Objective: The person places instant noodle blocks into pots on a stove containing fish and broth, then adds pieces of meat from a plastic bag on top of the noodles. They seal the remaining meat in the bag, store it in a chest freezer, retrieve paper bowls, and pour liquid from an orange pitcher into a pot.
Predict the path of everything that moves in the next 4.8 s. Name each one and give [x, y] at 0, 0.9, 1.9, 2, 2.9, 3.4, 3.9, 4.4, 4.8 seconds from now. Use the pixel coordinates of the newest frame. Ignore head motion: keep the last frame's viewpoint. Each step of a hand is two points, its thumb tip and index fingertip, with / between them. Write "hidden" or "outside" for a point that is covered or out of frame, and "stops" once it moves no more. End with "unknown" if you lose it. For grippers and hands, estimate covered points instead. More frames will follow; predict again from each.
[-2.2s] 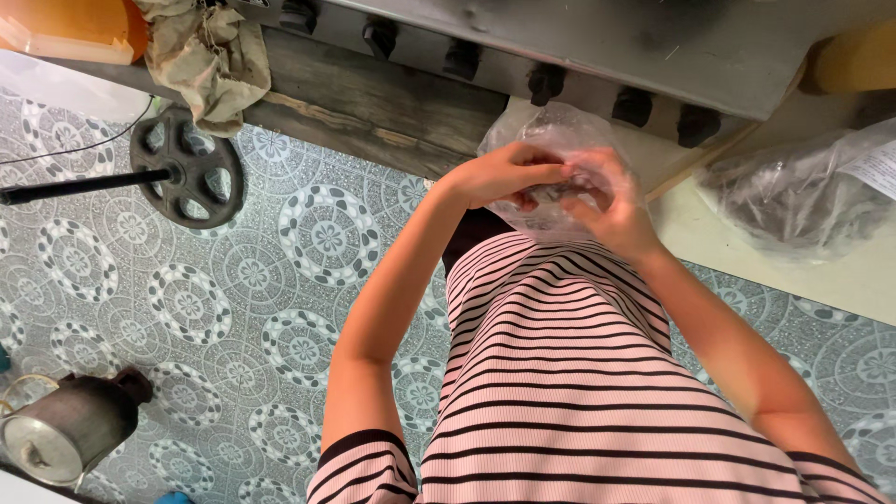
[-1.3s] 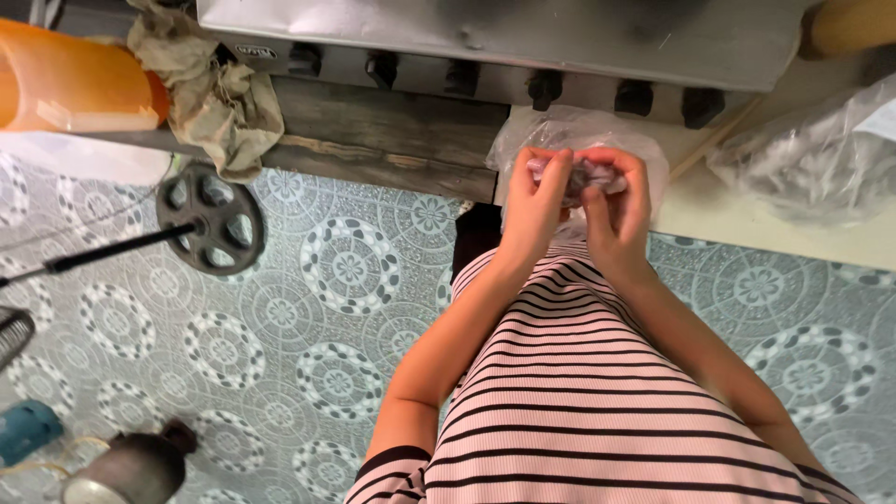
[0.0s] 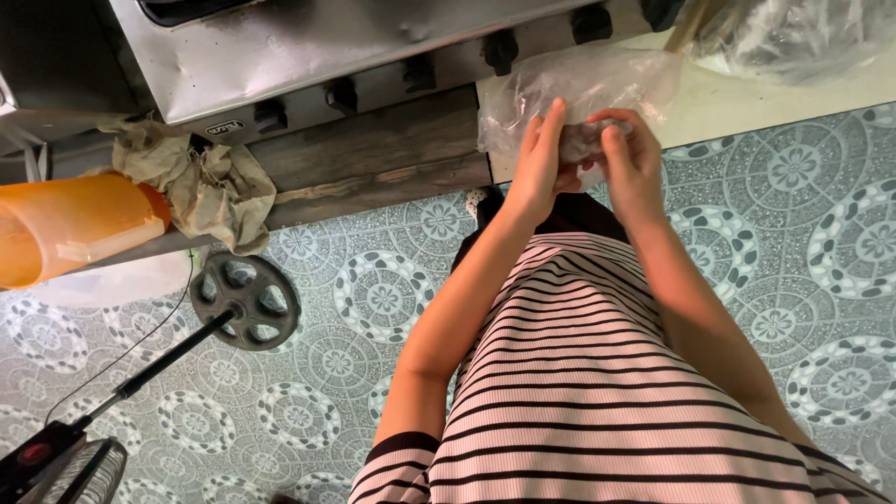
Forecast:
clump of raw sliced meat: [585, 143] [601, 136] [594, 124] [591, 123] [581, 122] [584, 125] [593, 124] [590, 121] [600, 119]
left hand: [556, 106]/[565, 129] [590, 149]/[576, 116] [574, 144]/[565, 121] [572, 142]/[563, 122] [575, 147]/[557, 123] [574, 149]/[559, 124] [564, 141]/[567, 124] [565, 140]/[557, 129] [565, 127]/[570, 127]
right hand: [605, 129]/[593, 121] [594, 153]/[605, 116] [590, 144]/[580, 111] [590, 142]/[578, 110] [578, 150]/[569, 110] [580, 152]/[573, 112] [589, 145]/[580, 111] [586, 142]/[578, 108] [600, 132]/[584, 108]

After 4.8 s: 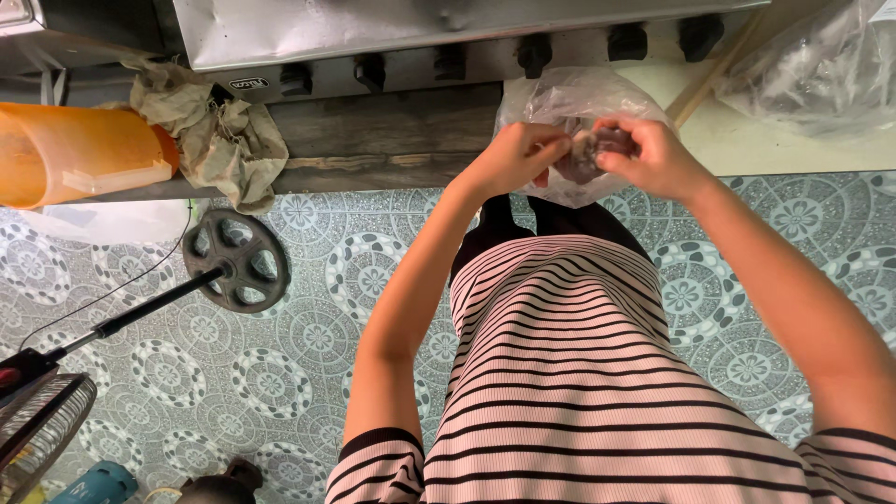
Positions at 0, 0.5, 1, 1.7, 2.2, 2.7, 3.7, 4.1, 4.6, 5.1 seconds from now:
small clear plastic meat bag: [582, 115] [582, 115] [582, 115] [582, 115] [582, 115] [582, 115] [569, 130] [569, 132] [562, 140] [555, 143]
clump of raw sliced meat: [602, 147] [598, 149] [583, 151] [637, 157] [647, 102] [639, 142] [562, 136] hidden hidden hidden
pink raw meat slice: hidden hidden [562, 148] [550, 126] outside hidden hidden hidden hidden outside
left hand: [567, 149]/[572, 149] [573, 146]/[583, 148] [554, 142]/[568, 149] [551, 131]/[564, 120] outside outside [530, 149]/[539, 106] [521, 147]/[530, 111] [516, 143]/[519, 123] [526, 140]/[524, 118]
right hand: [600, 159]/[589, 133] [624, 144]/[603, 135] [602, 161]/[589, 135] [669, 161]/[643, 132] [671, 109]/[661, 79] [668, 154]/[664, 112] [576, 132]/[573, 113] [531, 132]/[520, 113] [528, 147]/[513, 126] [526, 150]/[511, 136]

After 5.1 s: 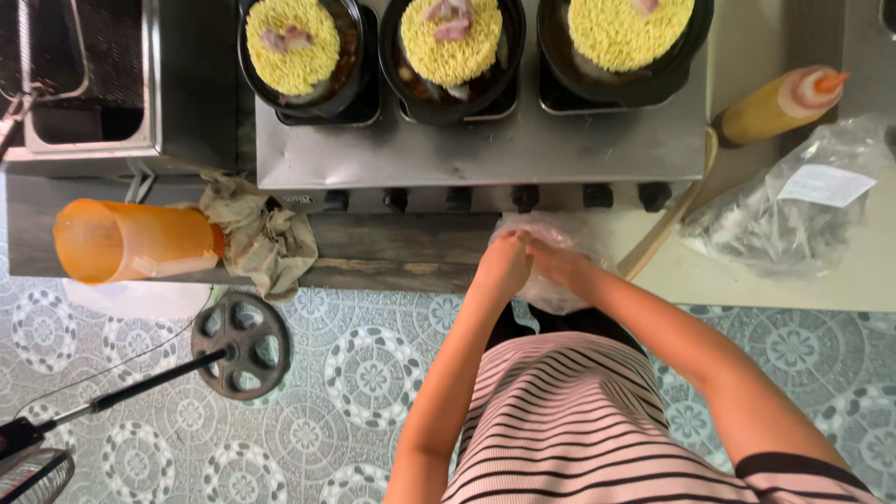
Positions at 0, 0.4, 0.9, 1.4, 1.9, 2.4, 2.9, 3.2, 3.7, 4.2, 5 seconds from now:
small clear plastic meat bag: [553, 259] [554, 264] [557, 256] [571, 260] [571, 260] [571, 260] [571, 260] [571, 260] [571, 260] [560, 266] [602, 281]
pair of pink raw meat slices: hidden [556, 260] [561, 264] [668, 51] outside outside outside [609, 0] outside hidden hidden
left hand: [529, 255]/[527, 237] [546, 242]/[545, 228] [563, 219]/[557, 213] [578, 129]/[577, 121] [588, 111]/[578, 102] [614, 100]/[605, 89] [619, 108]/[609, 98] [609, 116]/[600, 107] [588, 181]/[583, 176] [506, 263]/[499, 253] [573, 298]/[583, 268]
right hand: [529, 263]/[516, 250] [555, 264]/[554, 259] [564, 262]/[567, 259] [649, 48]/[642, 39] outside outside outside outside [602, 138]/[587, 126] [619, 267]/[622, 259] [739, 255]/[759, 226]

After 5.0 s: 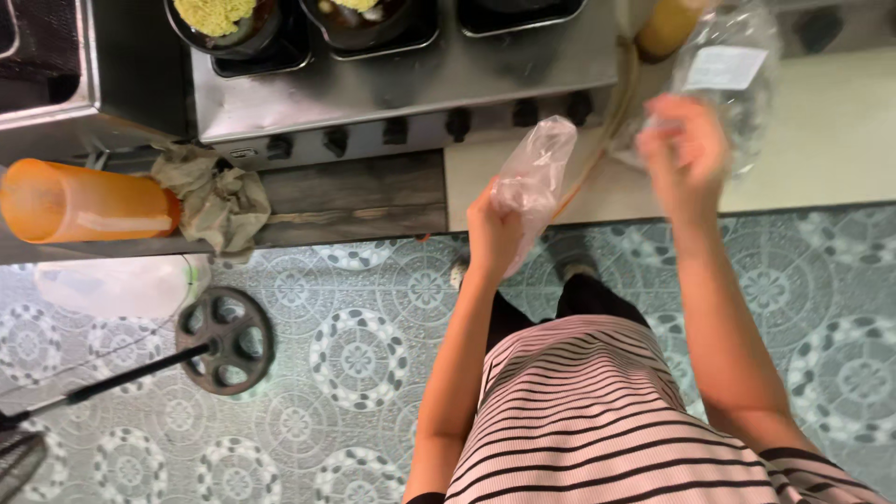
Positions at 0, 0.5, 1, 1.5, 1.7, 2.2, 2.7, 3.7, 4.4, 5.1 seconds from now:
small clear plastic meat bag: [532, 189] [655, 210] [627, 238] [408, 496] outside outside outside outside outside outside
clear bag of gray food with white label: [717, 98] [709, 96] [699, 214] outside outside outside outside outside outside outside
left hand: [507, 210]/[513, 178] [631, 229]/[638, 203] [608, 286]/[617, 267] outside outside outside outside outside outside unknown
right hand: [645, 136]/[661, 107] [748, 39]/[742, 61] [655, 199]/[668, 207] [392, 484]/[402, 488] outside outside outside outside outside outside

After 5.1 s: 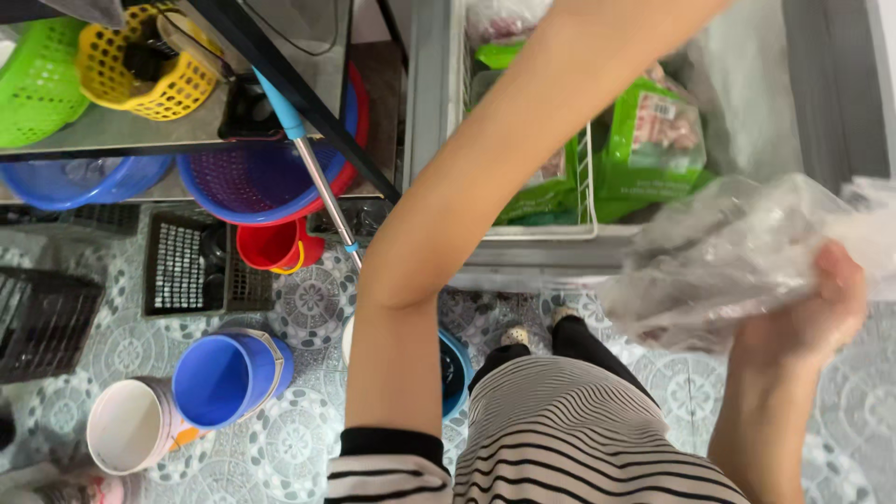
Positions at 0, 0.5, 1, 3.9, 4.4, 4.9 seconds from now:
small clear plastic meat bag: [728, 266] hidden hidden [509, 200] stops
clear bag of gray food with white label: [700, 291] [590, 102] hidden [510, 100] hidden hidden
right hand: [834, 251]/[814, 208] [569, 101]/[557, 92] [558, 202]/[586, 162] unknown

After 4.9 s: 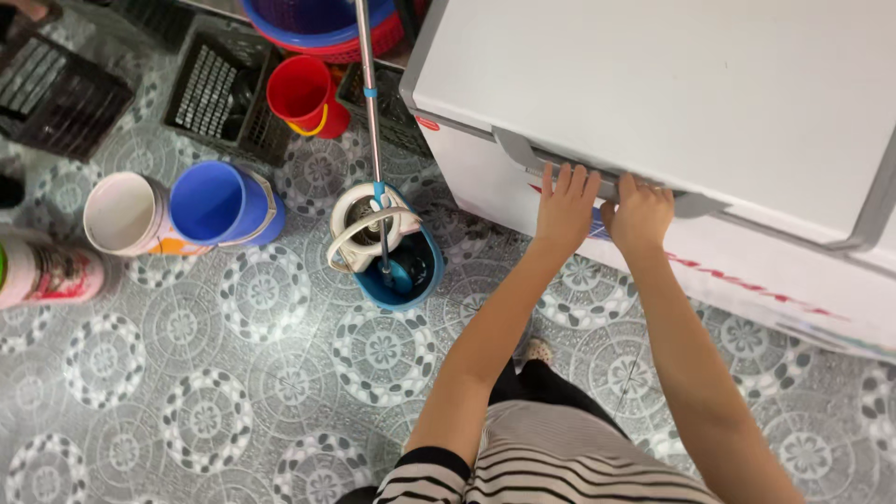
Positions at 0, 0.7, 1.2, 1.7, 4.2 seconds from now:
clear bag of gray food with white label: hidden hidden hidden outside [644, 117]
white chest freezer lid with gray handle: [658, 91] [626, 136] [630, 98] hidden hidden
left hand: [588, 198]/[594, 166] [587, 206]/[594, 170] [517, 195]/[505, 177] [539, 45]/[518, 21] [614, 113]/[608, 113]
right hand: [614, 205]/[621, 191] [589, 212]/[603, 182] [623, 190]/[651, 161] [697, 22]/outside unknown

